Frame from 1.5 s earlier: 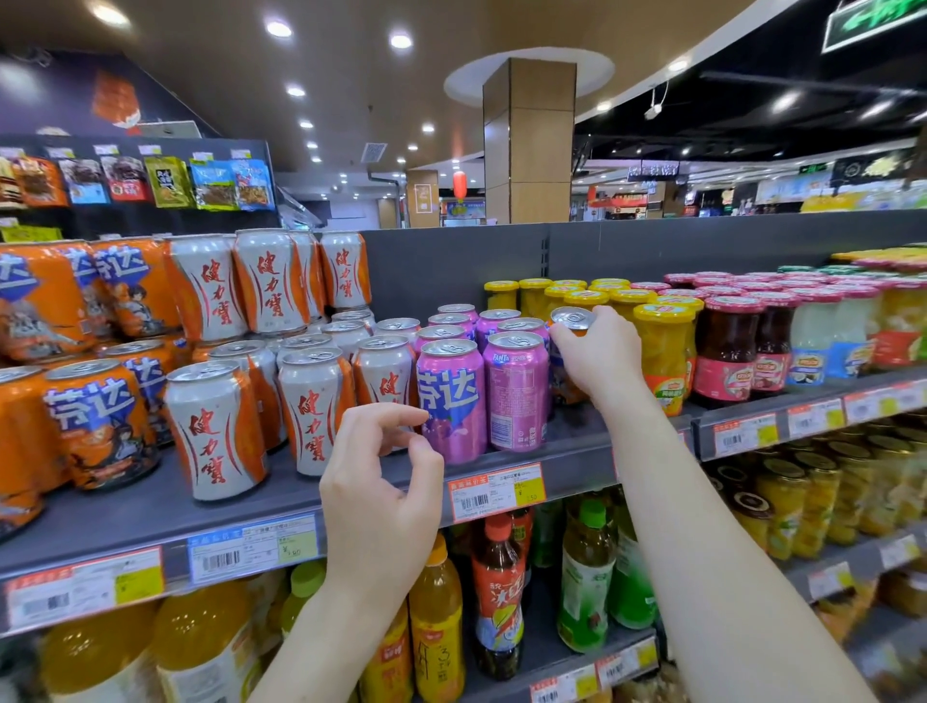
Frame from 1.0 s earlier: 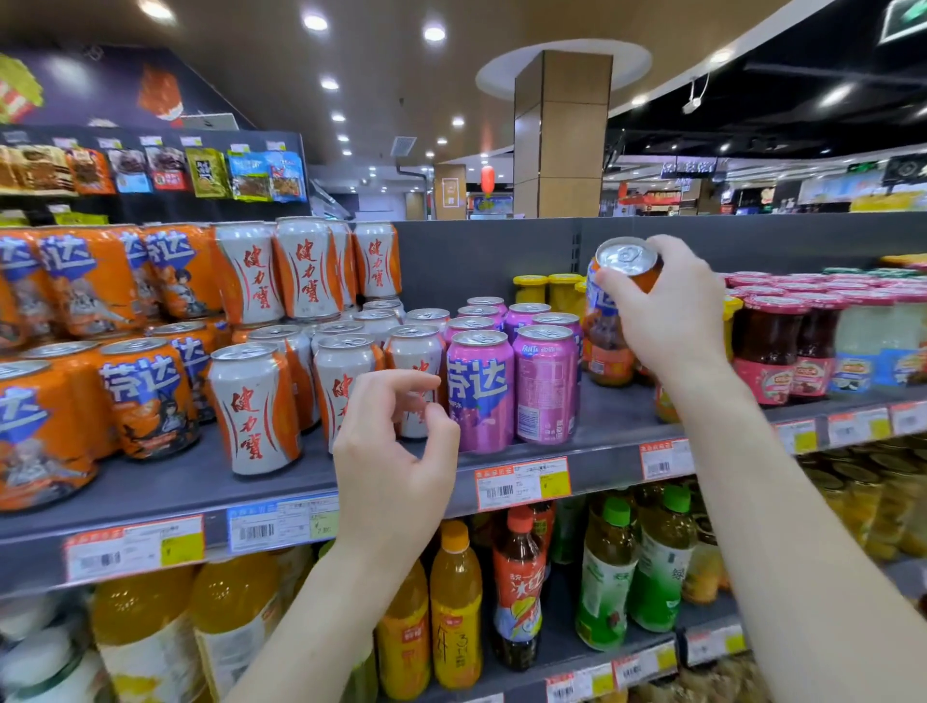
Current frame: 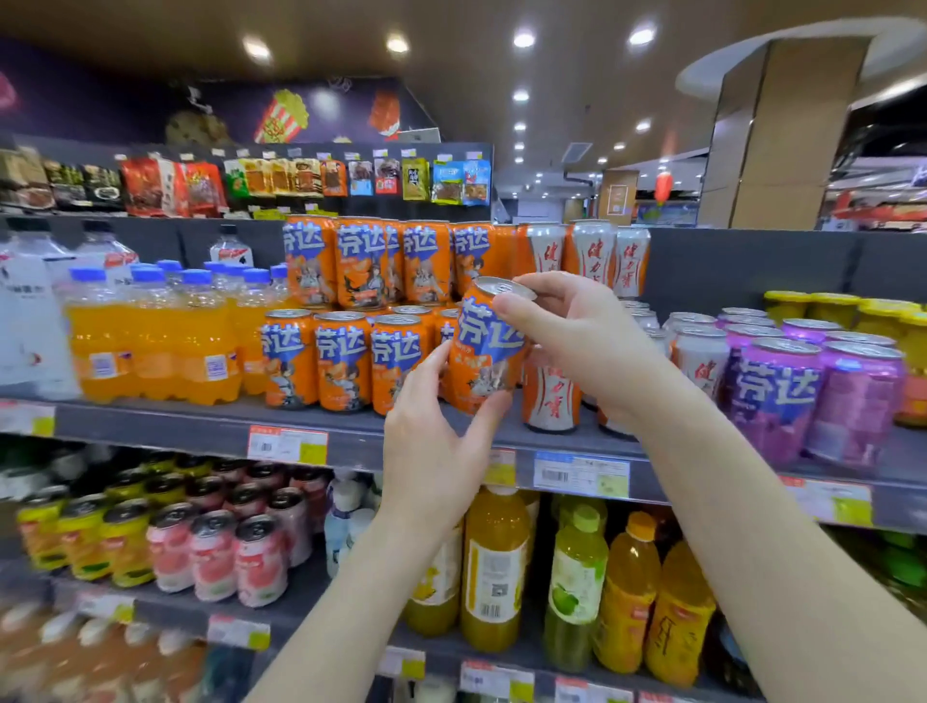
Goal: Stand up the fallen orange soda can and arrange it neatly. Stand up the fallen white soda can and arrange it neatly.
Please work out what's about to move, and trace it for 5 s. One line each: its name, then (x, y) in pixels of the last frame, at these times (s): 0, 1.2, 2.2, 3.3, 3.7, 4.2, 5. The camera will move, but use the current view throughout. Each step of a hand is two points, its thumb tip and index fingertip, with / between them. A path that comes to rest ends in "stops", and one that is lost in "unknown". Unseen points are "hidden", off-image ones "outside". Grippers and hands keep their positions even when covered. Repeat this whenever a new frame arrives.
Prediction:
orange Fanta can: (485, 345) (443, 369) (451, 368) stops
white and orange Jianlibao can: (552, 387) (552, 387) (552, 387) (578, 384) (586, 385) (586, 385) (537, 370)
white and orange Jianlibao can: hidden hidden (532, 349) (553, 348) (551, 350) (533, 352) (539, 337)
left hand: (503, 389)/(451, 337) (386, 365)/(375, 319) (461, 365)/(463, 321) (539, 376)/(532, 343) (553, 376)/(529, 335) (555, 371)/(518, 344) (541, 379)/(515, 357)
right hand: (495, 301)/(504, 287) (432, 385)/(482, 330) (555, 380)/(576, 368) (564, 408)/(610, 373) (571, 409)/(623, 374) (576, 408)/(624, 370) (537, 393)/(565, 358)

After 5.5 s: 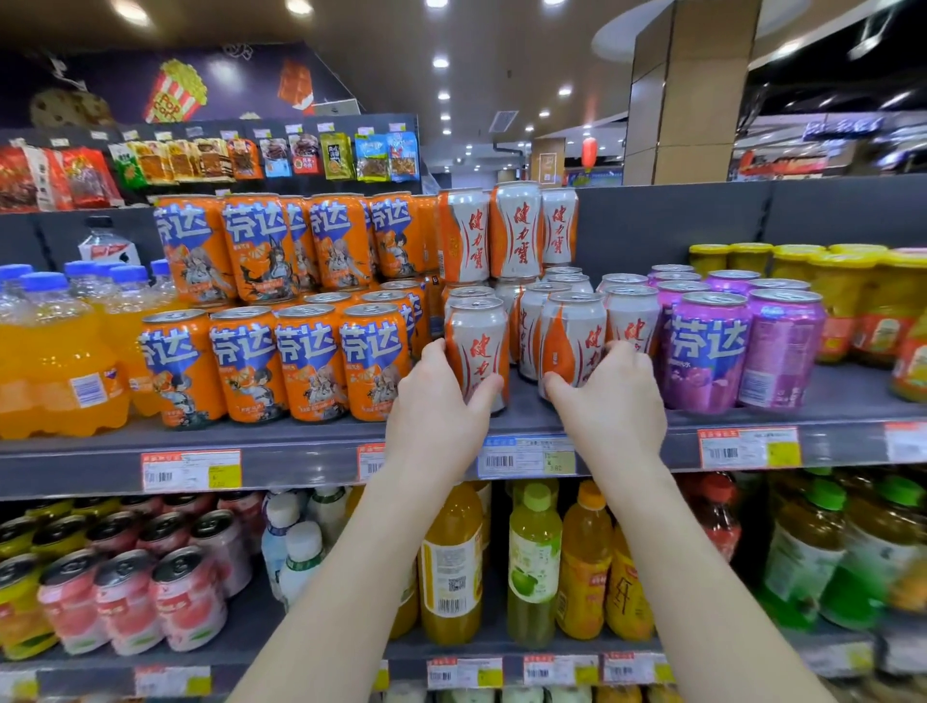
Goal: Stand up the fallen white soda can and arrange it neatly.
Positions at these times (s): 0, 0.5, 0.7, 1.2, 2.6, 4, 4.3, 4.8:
white and orange Jianlibao can: (572, 348) (542, 355) stops
white and orange Jianlibao can: (632, 336) (632, 336) (632, 336) (632, 336) (632, 336) (609, 353) stops
left hand: (492, 367)/(452, 335) (495, 350)/(454, 300) (515, 331)/(495, 284) (540, 330)/(531, 292) (536, 331)/(535, 293) (597, 330)/(580, 285) (618, 325)/(603, 287) (615, 319)/(601, 283)
right hand: (545, 372)/(606, 350) (545, 383)/(576, 338) (540, 383)/(560, 340) (595, 283)/(590, 258) (533, 283)/(541, 292) (608, 323)/(582, 279) (628, 278)/(613, 259) (614, 305)/(635, 293)

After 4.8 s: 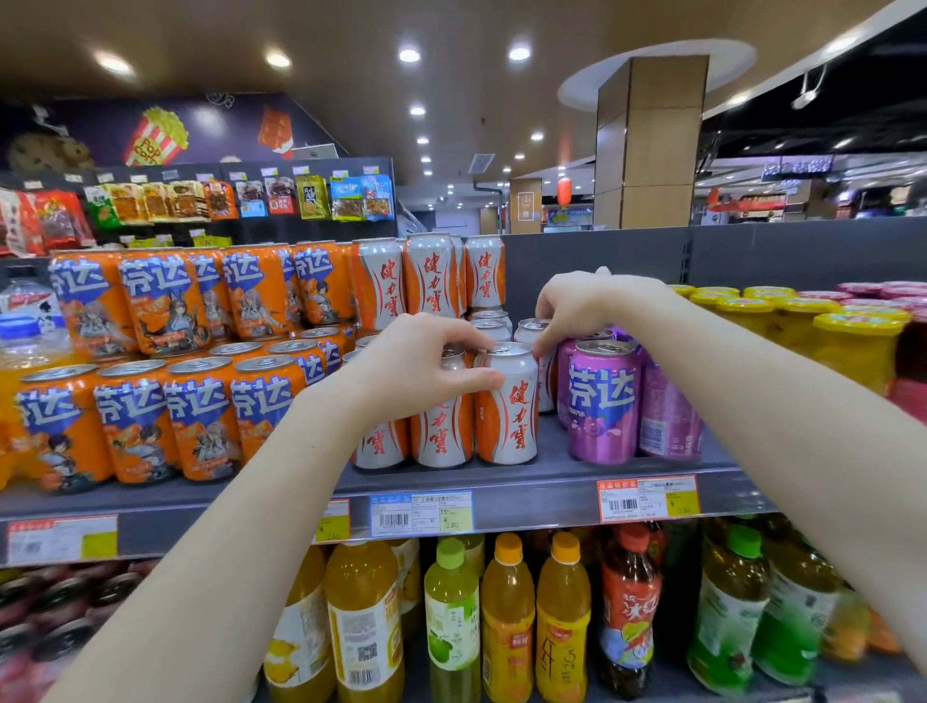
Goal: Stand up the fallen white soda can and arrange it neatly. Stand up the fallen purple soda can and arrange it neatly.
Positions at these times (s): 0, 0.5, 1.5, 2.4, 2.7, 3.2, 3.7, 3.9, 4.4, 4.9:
white and orange Jianlibao can: (535, 364) (491, 361) hidden hidden hidden hidden hidden hidden hidden hidden
purple Fanta can: (671, 403) (671, 403) (671, 403) (691, 399) (681, 400) (664, 402) (658, 398) stops
purple Fanta can: hidden hidden hidden (682, 374) (682, 374) (682, 374) (682, 374) (682, 374) (711, 389) (721, 393)
left hand: (502, 371)/(497, 333) (457, 370)/(447, 333) (456, 380)/(444, 339) (644, 377)/(598, 338) (645, 377)/(586, 349) (616, 383)/(588, 346) (612, 382)/(596, 344) (617, 374)/(598, 345) (596, 319)/(596, 309) (616, 325)/(603, 329)
right hand: (527, 351)/(550, 338) (504, 356)/(481, 330) (505, 376)/(494, 332) (658, 393)/(693, 344) (675, 420)/(691, 360) (660, 423)/(675, 383) (660, 416)/(684, 385) (712, 378)/(725, 348) (690, 417)/(722, 365) (717, 420)/(723, 371)

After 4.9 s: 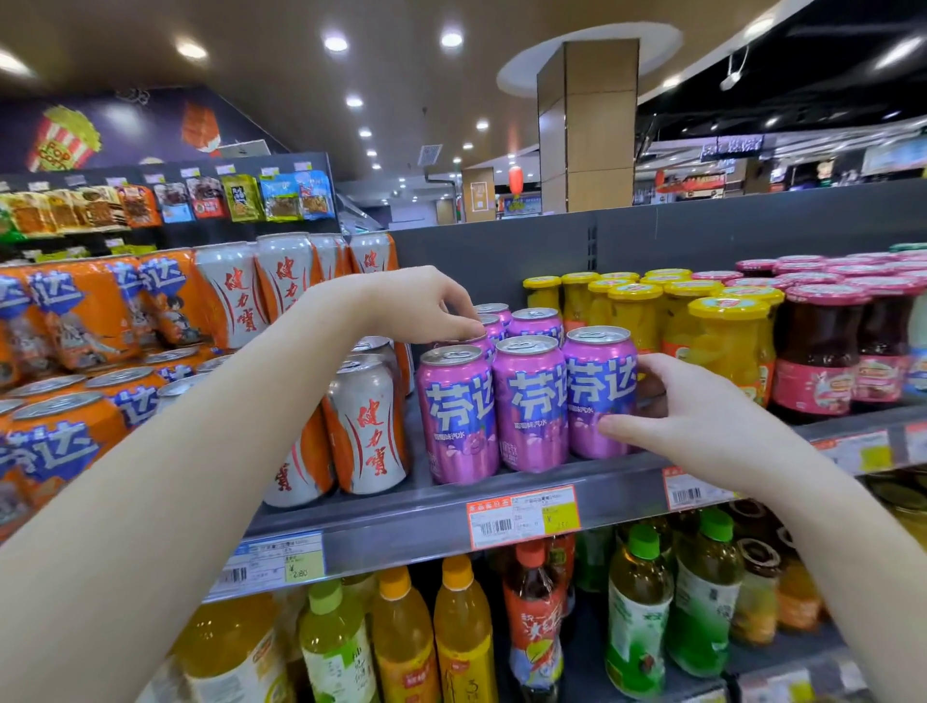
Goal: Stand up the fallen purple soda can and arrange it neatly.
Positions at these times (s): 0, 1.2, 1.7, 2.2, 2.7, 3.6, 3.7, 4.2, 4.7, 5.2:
purple Fanta can: hidden (474, 336) (474, 336) (474, 336) (472, 336) (559, 295) (571, 303) (563, 329) stops
purple Fanta can: (463, 349) (433, 358) (437, 354) stops
purple Fanta can: (535, 325) (532, 330) (522, 334) (510, 340) stops
left hand: (488, 325)/(482, 328) (468, 327)/(453, 328) (450, 332)/(457, 324) (452, 327)/(453, 327) (438, 301)/(438, 298) (463, 290)/(462, 284) (468, 288)/(467, 281) (509, 306)/(508, 280) (527, 317)/(532, 282) (520, 327)/(526, 297)
right hand: (592, 423)/(605, 366) (507, 332)/(539, 325) (509, 334)/(516, 326) (489, 314)/(493, 326) (454, 332)/(471, 323) (541, 254)/(558, 253) (551, 263)/(569, 261) (554, 324)/(551, 308) (552, 326)/(555, 314) (559, 321)/(562, 319)

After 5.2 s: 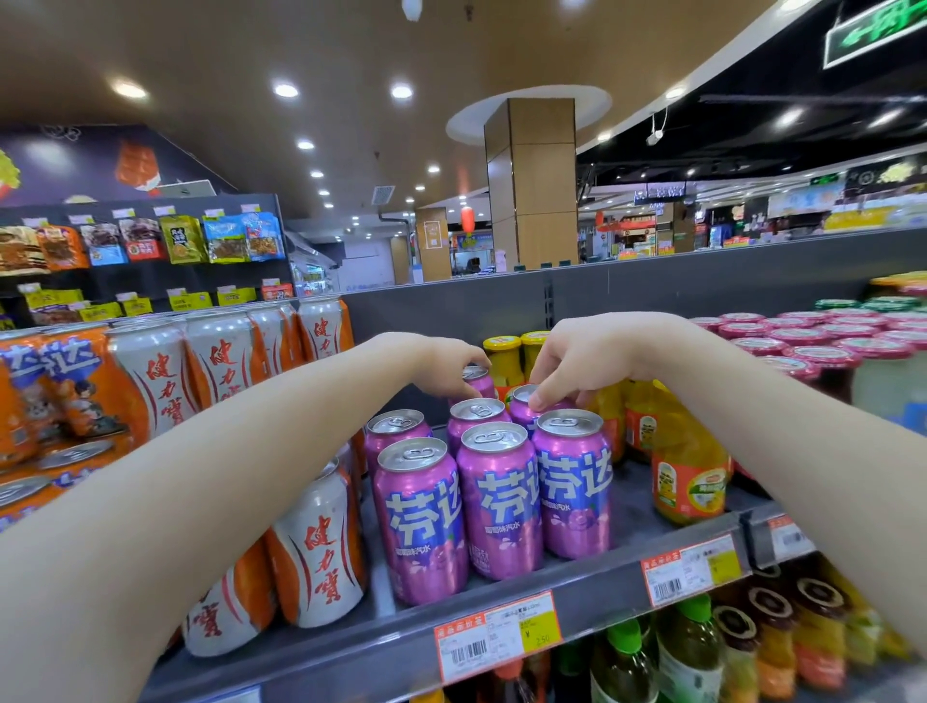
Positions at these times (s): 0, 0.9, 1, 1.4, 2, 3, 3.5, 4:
purple Fanta can: (420, 520) (420, 520) (420, 520) (420, 520) (420, 520) (405, 533) (401, 544) (386, 549)
purple Fanta can: (574, 484) (574, 484) (574, 484) (574, 484) (574, 484) (561, 486) (563, 491) (550, 538)
purple Fanta can: (472, 384) (405, 418) (405, 417) hidden hidden hidden hidden hidden
left hand: (483, 398)/(488, 362) (429, 393)/(424, 387) (425, 394)/(422, 386) (420, 397)/(414, 391) (462, 464)/(433, 419) (481, 491)/(459, 421) (404, 521)/(360, 432) (107, 603)/(135, 512)
right hand: (525, 398)/(527, 392) (509, 409)/(503, 401) (482, 395)/(480, 378) (471, 402)/(467, 394) (530, 484)/(534, 372) (531, 512)/(573, 457) (539, 505)/(587, 434) (267, 576)/(267, 538)

